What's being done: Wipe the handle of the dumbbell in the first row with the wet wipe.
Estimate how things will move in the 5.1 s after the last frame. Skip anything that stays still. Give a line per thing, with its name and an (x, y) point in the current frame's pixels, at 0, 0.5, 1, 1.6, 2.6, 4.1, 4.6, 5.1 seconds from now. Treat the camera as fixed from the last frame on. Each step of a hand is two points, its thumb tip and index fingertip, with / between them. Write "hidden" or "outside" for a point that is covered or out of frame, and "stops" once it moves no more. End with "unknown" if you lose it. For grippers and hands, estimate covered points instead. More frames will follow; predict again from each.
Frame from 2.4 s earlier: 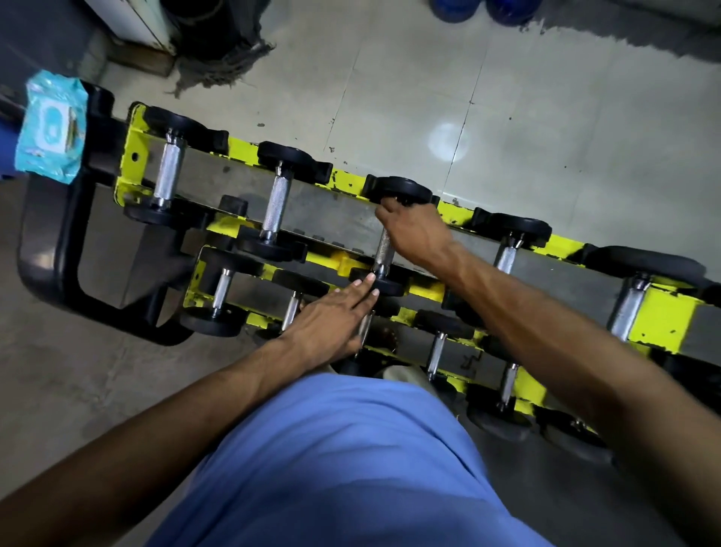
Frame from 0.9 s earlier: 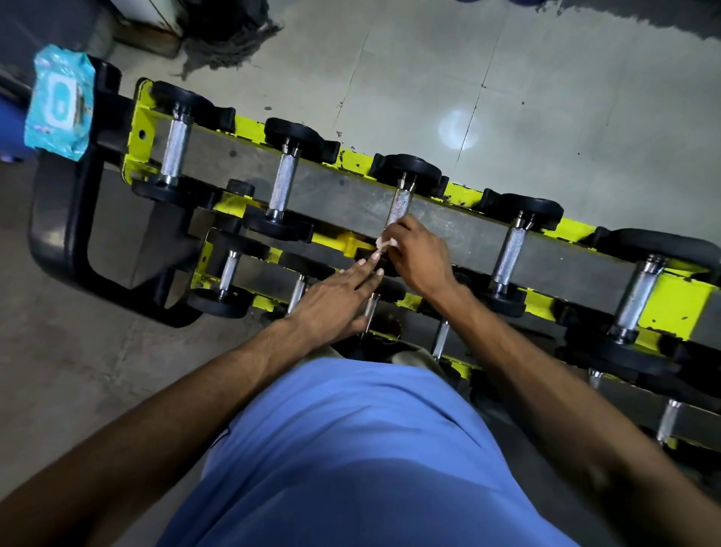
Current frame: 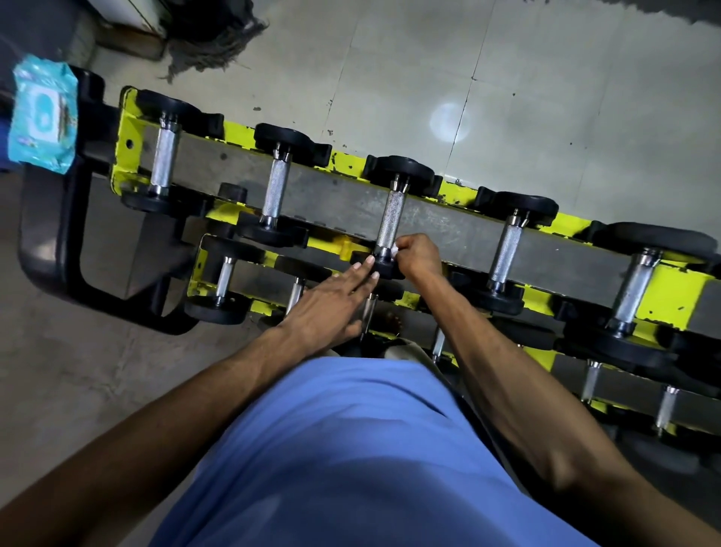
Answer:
small white wet wipe: (394, 250) (362, 249) (370, 250) (408, 204) (389, 183) hidden (483, 237) (509, 254)
left hand: (361, 320)/(375, 268) (360, 321)/(375, 271) (360, 321)/(375, 269) (361, 323)/(374, 269) (357, 315)/(378, 264) (351, 316)/(369, 276) (429, 317)/(441, 276) (491, 356)/(509, 304)
right hand: (395, 257)/(388, 256) (369, 250)/(369, 245) (373, 244)/(375, 242) (407, 213)/(405, 200) (399, 219)/(392, 205) (375, 244)/(374, 240) (486, 235)/(485, 236) (531, 252)/(511, 246)

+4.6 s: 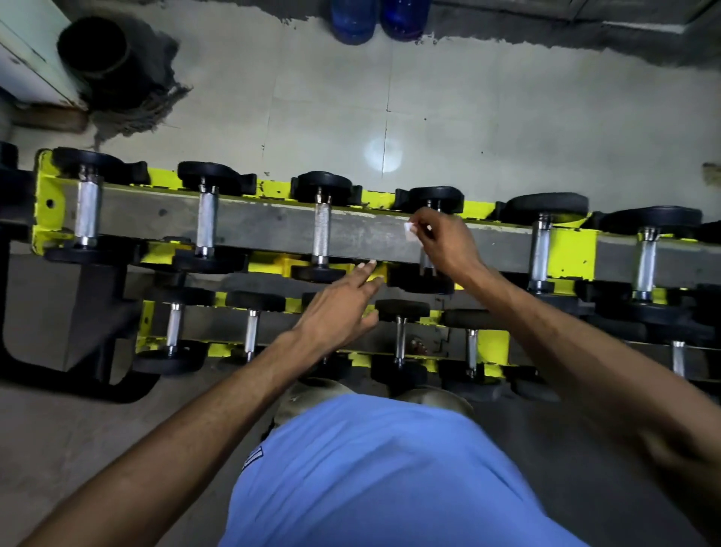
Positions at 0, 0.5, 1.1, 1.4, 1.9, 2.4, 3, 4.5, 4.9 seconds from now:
small white wet wipe: (410, 229) (437, 241) (433, 262) (430, 273) (445, 248) (449, 218) hidden (443, 263) (444, 263)
left hand: (377, 309)/(381, 270) (443, 335)/(448, 285) (441, 331)/(448, 283) (441, 329)/(446, 284) (433, 331)/(446, 284) (421, 331)/(441, 287) (425, 331)/(443, 286) (440, 332)/(444, 283) (440, 331)/(445, 284)
right hand: (412, 226)/(412, 227) (454, 234)/(437, 234) (440, 253)/(426, 250) (433, 271)/(433, 267) (444, 257)/(439, 254) (448, 219)/(452, 217) (444, 234)/(431, 220) (439, 272)/(433, 272) (445, 271)/(441, 273)

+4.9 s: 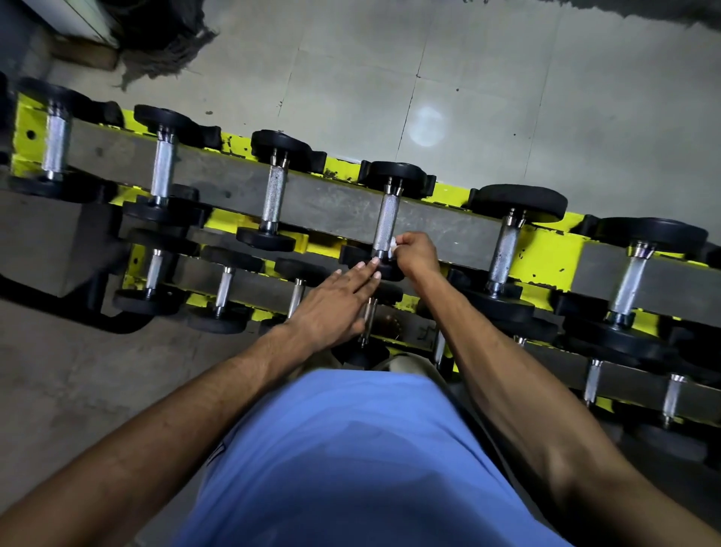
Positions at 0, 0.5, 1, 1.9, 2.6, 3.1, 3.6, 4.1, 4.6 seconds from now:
small white wet wipe: (393, 246) (366, 255) (362, 255) (402, 204) hidden hidden hidden (399, 208) (377, 203)
left hand: (361, 315)/(378, 268) (361, 314)/(376, 267) (362, 319)/(377, 267) (362, 326)/(376, 268) (365, 324)/(379, 268) (378, 322)/(385, 270) (379, 324)/(380, 267) (370, 326)/(377, 269) (360, 323)/(376, 269)
right hand: (392, 255)/(387, 256) (368, 250)/(369, 247) (363, 248)/(365, 247) (401, 210)/(400, 197) (391, 217)/(381, 209) (374, 238)/(379, 241) (389, 219)/(385, 220) (406, 218)/(400, 209) (395, 214)/(396, 204)

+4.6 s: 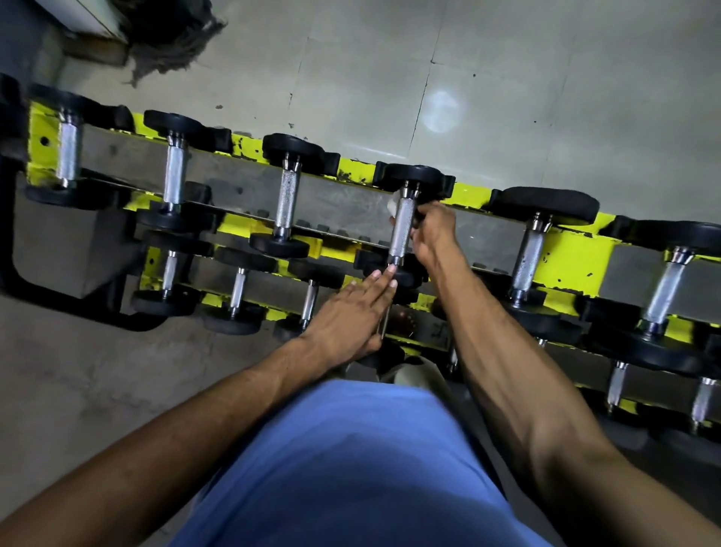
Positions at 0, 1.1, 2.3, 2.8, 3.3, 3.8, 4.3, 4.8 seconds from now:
small white wet wipe: (393, 205) hidden (411, 249) (414, 246) (407, 210) hidden hidden hidden
left hand: (377, 333)/(393, 277) (391, 329)/(403, 279) (386, 330)/(397, 274) (384, 331)/(397, 276) (378, 329)/(396, 276) (376, 328)/(395, 276) (380, 329)/(396, 276) (387, 328)/(399, 274)
right hand: (411, 217)/(413, 207) (388, 244)/(396, 244) (413, 256)/(412, 244) (414, 256)/(408, 242) (420, 223)/(423, 207) (414, 217)/(416, 203) (417, 232)/(403, 212) (411, 209)/(396, 209)

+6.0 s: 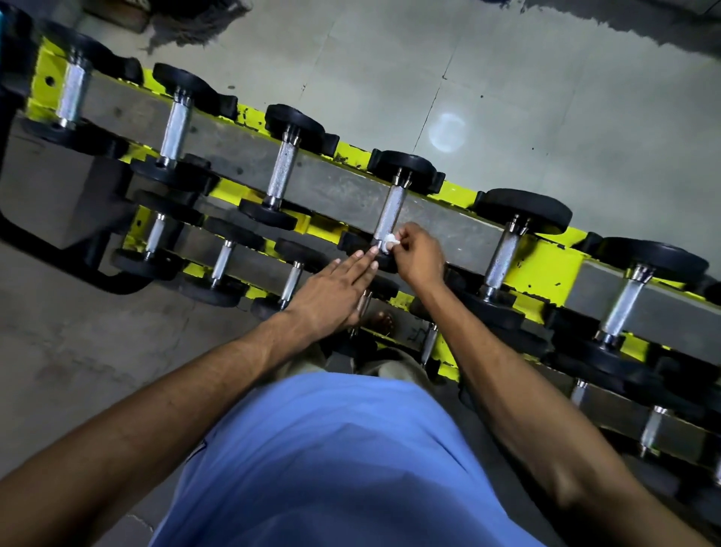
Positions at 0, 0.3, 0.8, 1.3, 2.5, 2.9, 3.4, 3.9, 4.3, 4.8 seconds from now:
small white wet wipe: (390, 241) (390, 243) (390, 220) (389, 193) (384, 214) (410, 198) (391, 240) (388, 179) (394, 198) (403, 225)
left hand: (357, 303)/(375, 256) (353, 303)/(375, 256) (349, 304)/(374, 256) (345, 300)/(374, 257) (342, 297)/(374, 253) (343, 291)/(373, 251) (340, 289)/(371, 253) (340, 296)/(372, 255) (341, 295)/(372, 256) (363, 296)/(395, 266)
right hand: (392, 246)/(396, 243) (389, 248)/(382, 247) (407, 203)/(413, 192) (393, 203)/(395, 192) (387, 220)/(390, 215) (410, 198)/(406, 188) (391, 248)/(389, 250) (400, 209)/(394, 198) (386, 209)/(380, 207) (410, 224)/(400, 218)

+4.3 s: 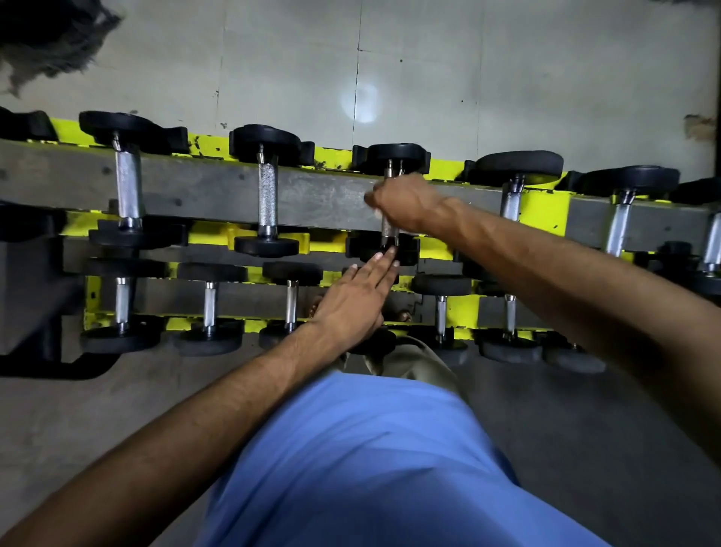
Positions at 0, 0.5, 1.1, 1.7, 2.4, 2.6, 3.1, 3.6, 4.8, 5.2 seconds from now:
small white wet wipe: (397, 192) (416, 216) (508, 226) (516, 213) (525, 199) (524, 198) (521, 197) hidden (510, 247) (506, 232)
left hand: (376, 304)/(394, 256) (403, 299)/(423, 259) (499, 320)/(514, 271) (517, 314)/(524, 265) (503, 317)/(521, 267) (502, 318)/(521, 269) (495, 315)/(518, 269) (494, 317)/(518, 267) (520, 323)/(517, 267) (520, 324)/(522, 266)
right hand: (390, 204)/(382, 204) (424, 213)/(411, 210) (523, 240)/(504, 235) (519, 231)/(511, 229) (519, 202)/(526, 199) (515, 210)/(509, 202) (524, 198)/(525, 198) (500, 243)/(496, 242) (513, 252)/(516, 248) (506, 243)/(492, 235)

